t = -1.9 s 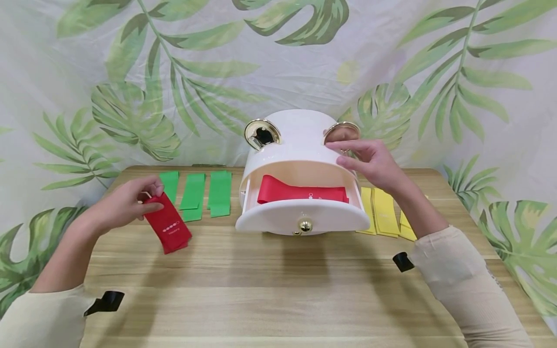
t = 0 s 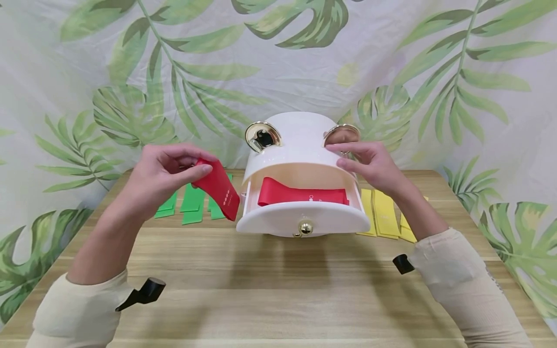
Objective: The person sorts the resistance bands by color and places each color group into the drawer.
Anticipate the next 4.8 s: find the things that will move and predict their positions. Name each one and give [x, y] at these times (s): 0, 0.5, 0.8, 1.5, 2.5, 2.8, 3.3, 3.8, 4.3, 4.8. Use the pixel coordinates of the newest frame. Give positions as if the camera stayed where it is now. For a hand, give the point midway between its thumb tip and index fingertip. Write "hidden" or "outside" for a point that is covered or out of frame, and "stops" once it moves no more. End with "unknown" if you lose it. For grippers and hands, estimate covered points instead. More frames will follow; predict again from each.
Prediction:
red resistance band bundle: [219, 187] [227, 165] [250, 149] [322, 158] [330, 181] [311, 189] [301, 193] stops
left hand: [199, 165] [206, 141] [232, 128] [314, 139] [311, 162] [288, 176] [266, 187] [260, 186] [256, 191] [251, 191]

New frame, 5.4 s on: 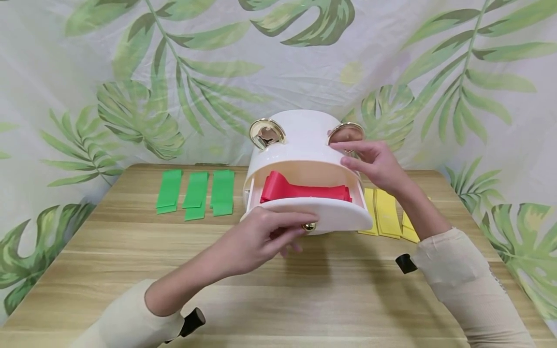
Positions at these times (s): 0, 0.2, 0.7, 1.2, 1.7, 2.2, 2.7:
white arched drawer with gold knob: [308, 209] [308, 205] [308, 185] [306, 175] stops
white rectangular drawer with gold knob: hidden hidden [312, 212] [312, 212] [312, 209] [306, 217] [307, 233]
left hand: [295, 231] [297, 226] [297, 204] [295, 191] [293, 215] [294, 235] [294, 256]

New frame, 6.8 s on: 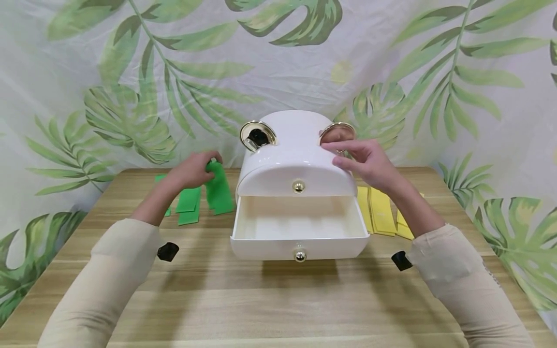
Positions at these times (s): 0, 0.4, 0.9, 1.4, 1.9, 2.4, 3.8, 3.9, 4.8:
green resistance band bundle: [218, 189] [219, 187] [217, 182] [215, 182] [207, 168] [203, 154] [339, 199] [344, 202] [307, 227]
left hand: [203, 169] [203, 172] [204, 163] [196, 166] [183, 152] [178, 138] [329, 184] [333, 185] [279, 220]

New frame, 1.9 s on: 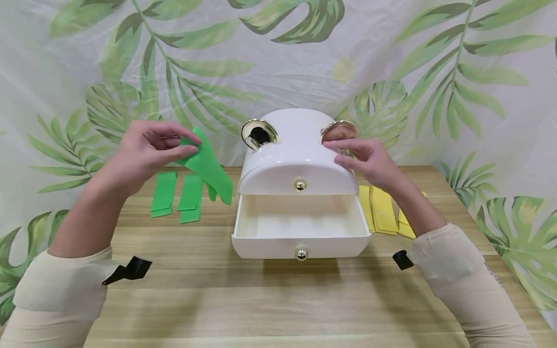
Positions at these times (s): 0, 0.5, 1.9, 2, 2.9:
green resistance band bundle: [209, 166] [205, 153] [340, 198] [345, 200] [308, 225]
left hand: [185, 150] [180, 136] [331, 183] [334, 184] [280, 218]

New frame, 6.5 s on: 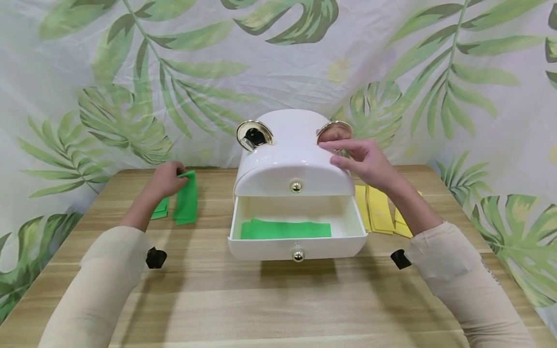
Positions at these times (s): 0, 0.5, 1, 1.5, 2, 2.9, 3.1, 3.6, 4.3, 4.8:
green resistance band bundle: [186, 198] [187, 194] [191, 187] [192, 179] [192, 172] [205, 166] [215, 168] [258, 179] [321, 201] [337, 212]
left hand: [173, 176] [175, 167] [172, 166] [173, 160] [172, 151] [175, 138] [185, 142] [236, 159] [312, 180] [323, 199]

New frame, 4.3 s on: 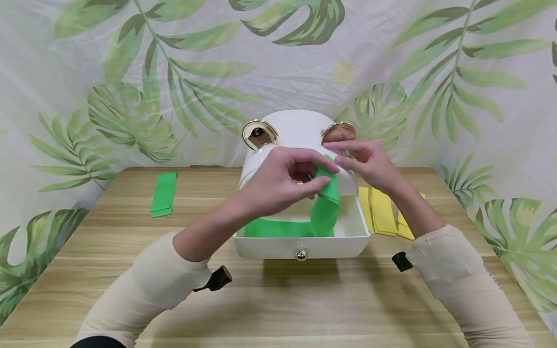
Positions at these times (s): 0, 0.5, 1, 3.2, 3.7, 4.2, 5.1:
green resistance band bundle: [326, 200] [340, 212] [308, 225] [293, 229] stops
green resistance band bundle: [164, 194] [164, 194] [164, 194] hidden hidden [166, 193] [176, 186]
left hand: [316, 179] [326, 199] [290, 220] unknown

